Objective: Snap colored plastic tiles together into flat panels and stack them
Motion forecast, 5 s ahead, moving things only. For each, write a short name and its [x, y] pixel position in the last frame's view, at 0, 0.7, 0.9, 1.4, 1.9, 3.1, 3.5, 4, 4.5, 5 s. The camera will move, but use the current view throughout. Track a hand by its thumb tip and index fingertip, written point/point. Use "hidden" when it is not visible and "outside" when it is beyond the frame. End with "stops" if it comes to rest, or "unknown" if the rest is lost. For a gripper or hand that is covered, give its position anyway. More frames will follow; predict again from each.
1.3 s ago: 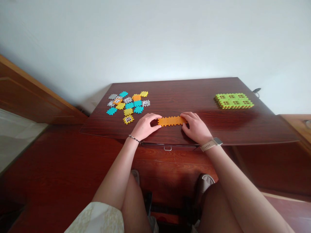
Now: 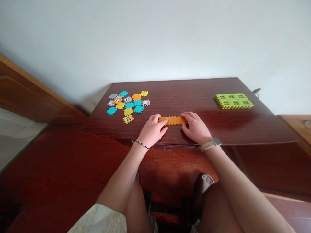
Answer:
left hand: [166, 128]/[168, 121] [171, 130]/[169, 121] [170, 130]/[169, 124] [170, 130]/[170, 123] [168, 129]/[169, 125] [168, 129]/[169, 125] [168, 129]/[169, 125] [170, 129]/[171, 125] [156, 109]/[155, 103] [141, 98]/[135, 95]
right hand: [184, 124]/[178, 116] [181, 123]/[178, 118] [181, 122]/[178, 118] [178, 123]/[177, 118] [176, 123]/[176, 117] [179, 120]/[176, 116] [181, 119]/[176, 116] [179, 121]/[176, 116] stops

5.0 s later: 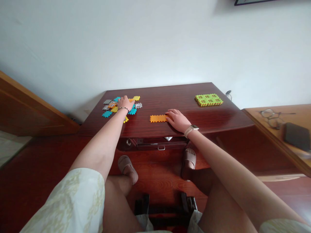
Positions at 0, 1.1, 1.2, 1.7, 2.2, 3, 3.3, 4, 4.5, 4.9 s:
orange square tile: [131, 101] [141, 102] [142, 105] [149, 115] [151, 119] [150, 119] [150, 118] [152, 117] [152, 116] [151, 115]
left hand: [134, 101]/[128, 99] [143, 107]/[138, 92] [144, 110]/[140, 93] [148, 120]/[148, 103] [149, 124]/[152, 109] [149, 123]/[153, 113] [149, 119]/[152, 113] [151, 114]/[151, 113] [148, 117]/[152, 112] [148, 116]/[151, 112]

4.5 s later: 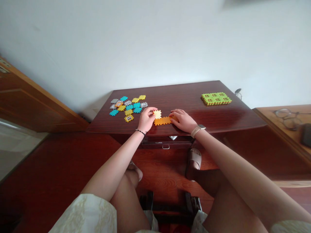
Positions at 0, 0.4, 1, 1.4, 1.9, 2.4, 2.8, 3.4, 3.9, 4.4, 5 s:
left hand: [153, 116]/[157, 111] [153, 115]/[156, 111] [154, 116]/[157, 111] [153, 116]/[157, 111] [153, 116]/[157, 112] [159, 120]/[158, 109] [162, 126]/[159, 110] [162, 126]/[159, 112] [163, 126]/[160, 113] [163, 126]/[160, 113] [163, 126]/[162, 115]

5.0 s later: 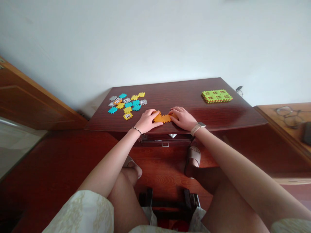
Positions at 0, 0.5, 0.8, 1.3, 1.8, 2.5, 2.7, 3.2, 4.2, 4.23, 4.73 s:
left hand: [162, 123]/[161, 113] [163, 123]/[164, 117] [163, 123]/[164, 122] [161, 124]/[160, 114] [159, 123]/[160, 115] [161, 123]/[164, 121] [161, 123]/[165, 122] stops
right hand: [171, 117]/[168, 116] [171, 117]/[168, 116] [171, 117]/[168, 116] [171, 117]/[168, 115] [171, 117]/[168, 115] [171, 117]/[168, 115] [171, 117]/[168, 115] [170, 119]/[168, 115] [179, 116]/[174, 115] stops

